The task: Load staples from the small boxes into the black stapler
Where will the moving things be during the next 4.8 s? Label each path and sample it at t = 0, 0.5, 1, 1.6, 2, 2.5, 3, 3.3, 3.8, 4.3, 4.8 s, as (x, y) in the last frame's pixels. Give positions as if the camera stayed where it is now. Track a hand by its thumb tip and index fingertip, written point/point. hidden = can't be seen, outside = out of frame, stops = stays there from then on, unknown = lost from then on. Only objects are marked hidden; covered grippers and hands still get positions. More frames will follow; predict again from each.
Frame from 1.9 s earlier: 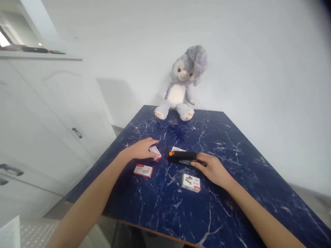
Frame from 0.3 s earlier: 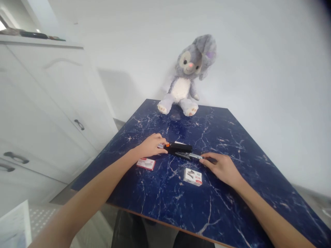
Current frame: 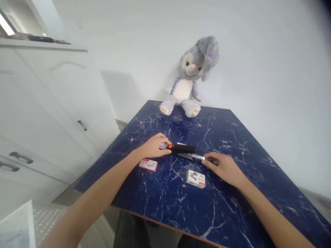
black stapler with orange button: (183, 150) (182, 149) (191, 156) stops
small pink and white staple box: (163, 146) (160, 144) (166, 139) (164, 145) hidden hidden hidden hidden hidden hidden (165, 144)
red and white staple box: (148, 165) (148, 165) (148, 165) (152, 161) (181, 149) (181, 151) (180, 149) (179, 150) (176, 145) (177, 144) (175, 142)
left hand: (169, 151)/(171, 145) (160, 147)/(162, 142) (167, 145)/(166, 139) (164, 140)/(161, 140) (172, 142)/(178, 141) (175, 146)/(179, 144) (173, 146)/(178, 142) (173, 145)/(178, 142) (170, 141)/(174, 137) (171, 141)/(172, 138) (167, 138)/(169, 135)
right hand: (204, 160)/(203, 159) (204, 157)/(203, 153) (208, 158)/(205, 152) (160, 167)/(158, 153) (190, 158)/(190, 146) (190, 159)/(190, 147) (189, 159)/(191, 147) (189, 159)/(191, 147) (191, 157)/(193, 146) (193, 156)/(192, 149) (197, 155)/(195, 148)

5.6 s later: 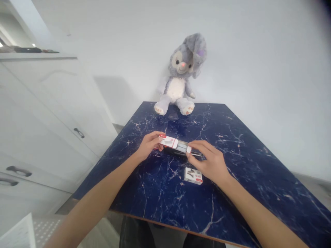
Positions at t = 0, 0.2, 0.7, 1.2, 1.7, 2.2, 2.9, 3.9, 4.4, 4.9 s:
black stapler with orange button: (178, 154) (178, 154) (178, 154) (178, 154) (178, 154) (178, 154) (178, 154) (185, 147) stops
red and white staple box: (170, 142) (171, 144) (171, 147) (173, 149) (172, 147) (170, 141) (176, 165) (180, 168) stops
strip of metal staples: hidden hidden hidden (184, 153) (190, 144) (193, 142) (199, 138) (194, 151) hidden hidden
left hand: (162, 138)/(165, 135) (164, 140)/(167, 137) (173, 149)/(169, 144) (173, 152)/(170, 146) (172, 149)/(169, 145) (171, 145)/(170, 140) (178, 169)/(179, 162) (166, 142)/(169, 139) (168, 144)/(171, 141) (169, 154)/(172, 141)
right hand: (192, 153)/(189, 147) (189, 154)/(186, 149) (186, 155)/(182, 149) (187, 156)/(183, 152) (193, 149)/(193, 149) (196, 147)/(190, 143) (202, 141)/(201, 137) (197, 154)/(194, 152) (196, 155)/(194, 153) (207, 153)/(206, 158)

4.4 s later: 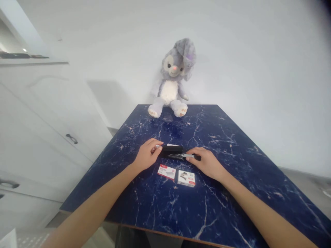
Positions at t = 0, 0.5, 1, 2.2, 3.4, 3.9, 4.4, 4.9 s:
black stapler with orange button: (172, 151) (171, 151) (171, 153) (174, 156) (176, 159) (177, 160) (175, 156) (176, 158)
left hand: (160, 148)/(163, 145) (162, 157)/(165, 144) (163, 159)/(165, 146) (166, 161)/(168, 150) (168, 164)/(171, 152) (169, 164)/(173, 153) (170, 165)/(171, 150) (171, 169)/(176, 154)
right hand: (189, 157)/(187, 156) (200, 155)/(199, 160) (197, 156)/(197, 161) (194, 159)/(196, 164) (191, 162)/(195, 166) (190, 162)/(195, 167) (191, 158)/(192, 163) (189, 160)/(189, 167)

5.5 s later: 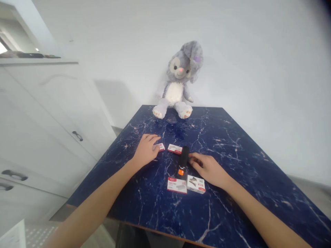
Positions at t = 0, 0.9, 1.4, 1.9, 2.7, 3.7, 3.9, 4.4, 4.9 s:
small pink and white staple box: (160, 147) (170, 167) (177, 164) (177, 164) hidden hidden hidden hidden hidden
red and white staple box: (177, 185) (177, 185) (178, 188) (173, 159) (174, 163) (174, 165) (174, 165) hidden hidden
red and white staple box: (175, 149) (175, 149) (175, 149) (175, 149) (175, 149) (167, 147) (168, 155) (173, 164) (172, 163)
white box with stapler picture: (196, 184) (196, 184) (196, 184) (196, 184) (196, 184) (201, 166) (201, 169) (194, 146) (181, 145)
left hand: (159, 146)/(162, 140) (169, 178)/(170, 165) (178, 196)/(175, 182) (175, 159)/(171, 154) (173, 163)/(174, 158) (167, 153)/(165, 145) (165, 161)/(167, 148) (172, 177)/(176, 147) (172, 176)/(172, 140)
right hand: (193, 161)/(187, 159) (193, 162)/(191, 165) (193, 162)/(191, 164) (193, 162)/(191, 165) (194, 163)/(191, 165) (195, 167)/(192, 157) (197, 175)/(191, 159) (189, 147)/(192, 140) (183, 142)/(180, 141)

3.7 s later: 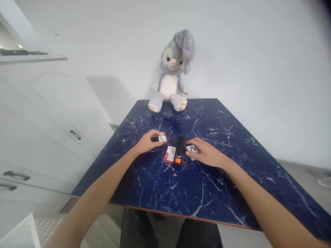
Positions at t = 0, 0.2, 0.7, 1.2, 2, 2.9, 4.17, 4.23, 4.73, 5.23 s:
black stapler with orange button: (179, 151) (179, 151) (179, 151) (179, 151) (179, 151) (180, 152) (185, 149) (185, 149) (214, 133) (241, 127)
red and white staple box: (162, 138) (163, 144) (168, 152) (168, 152) (168, 152) (170, 154) (176, 152) (176, 152) (206, 136) (235, 130)
white box with stapler picture: (192, 151) (193, 153) (189, 135) (178, 136) (176, 135) (174, 142) (176, 140) (177, 140) (202, 127) (229, 121)
left hand: (163, 144)/(161, 137) (161, 150)/(163, 139) (168, 164)/(171, 137) (169, 164)/(167, 131) (169, 164)/(171, 134) (171, 165)/(171, 137) (175, 163)/(174, 136) (175, 163)/(173, 136) (206, 147)/(200, 124) (229, 137)/(223, 117)
right hand: (189, 154)/(187, 145) (191, 161)/(186, 147) (184, 138)/(187, 130) (178, 133)/(176, 132) (177, 132)/(178, 131) (186, 153)/(181, 142) (191, 165)/(189, 137) (191, 164)/(189, 137) (217, 145)/(212, 128) (239, 134)/(247, 120)

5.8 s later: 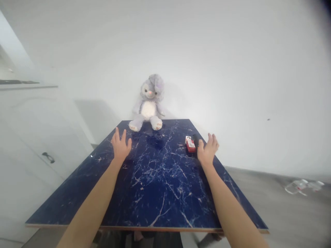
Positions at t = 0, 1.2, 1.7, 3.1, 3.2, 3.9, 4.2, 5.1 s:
black stapler with orange button: (196, 143) (196, 143) hidden (154, 141) (142, 143) (118, 148) (119, 148) (126, 147)
red and white staple box: (191, 146) hidden hidden (152, 149) (139, 150) (110, 151) (111, 151) hidden
white box with stapler picture: (188, 139) (188, 139) hidden (146, 142) (134, 142) (113, 143) stops
left hand: (131, 139)/(126, 130) (125, 145)/(123, 134) (131, 122)/(130, 108) (122, 148)/(125, 144) (120, 149)/(123, 142) (112, 156)/(112, 142) (112, 154)/(112, 142) (118, 153)/(119, 150)
right hand: (202, 141)/(209, 133) (174, 144)/(168, 134) (166, 125)/(155, 115) (155, 144)/(157, 148) (142, 146)/(145, 150) (127, 148)/(122, 142) (132, 145)/(126, 142) (132, 148)/(137, 148)

